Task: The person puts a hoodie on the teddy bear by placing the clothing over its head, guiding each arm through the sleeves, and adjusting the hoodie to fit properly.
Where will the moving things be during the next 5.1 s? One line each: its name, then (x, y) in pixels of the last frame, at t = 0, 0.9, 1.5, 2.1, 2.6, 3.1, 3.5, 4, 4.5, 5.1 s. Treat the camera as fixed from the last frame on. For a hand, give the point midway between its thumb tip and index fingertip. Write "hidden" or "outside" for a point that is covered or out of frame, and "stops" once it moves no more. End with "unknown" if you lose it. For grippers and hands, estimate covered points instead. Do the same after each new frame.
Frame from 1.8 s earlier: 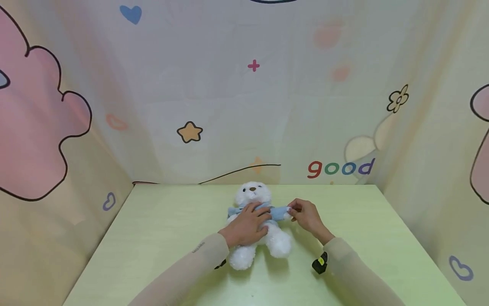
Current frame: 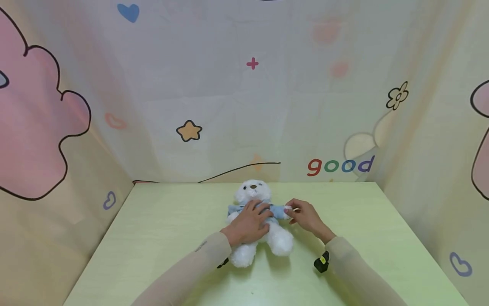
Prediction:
left hand: (272, 214) (254, 207) (236, 210) (243, 213) (241, 212) (242, 214) (244, 210) (242, 211) (245, 216) (234, 207)
right hand: (284, 206) (265, 212) (258, 210) (258, 214) (256, 217) (258, 218) (259, 218) (260, 219) (260, 213) (255, 215)

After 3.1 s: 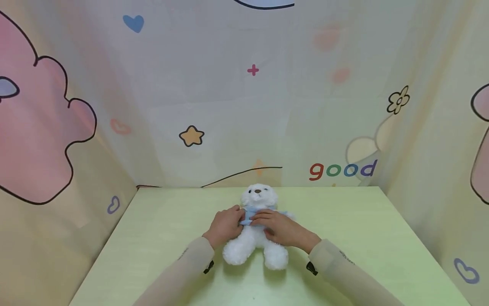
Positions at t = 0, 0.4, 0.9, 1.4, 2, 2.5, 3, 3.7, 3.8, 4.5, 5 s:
left hand: (244, 219) (245, 214) (244, 216) (247, 221) (235, 212) (240, 210) (237, 209) stops

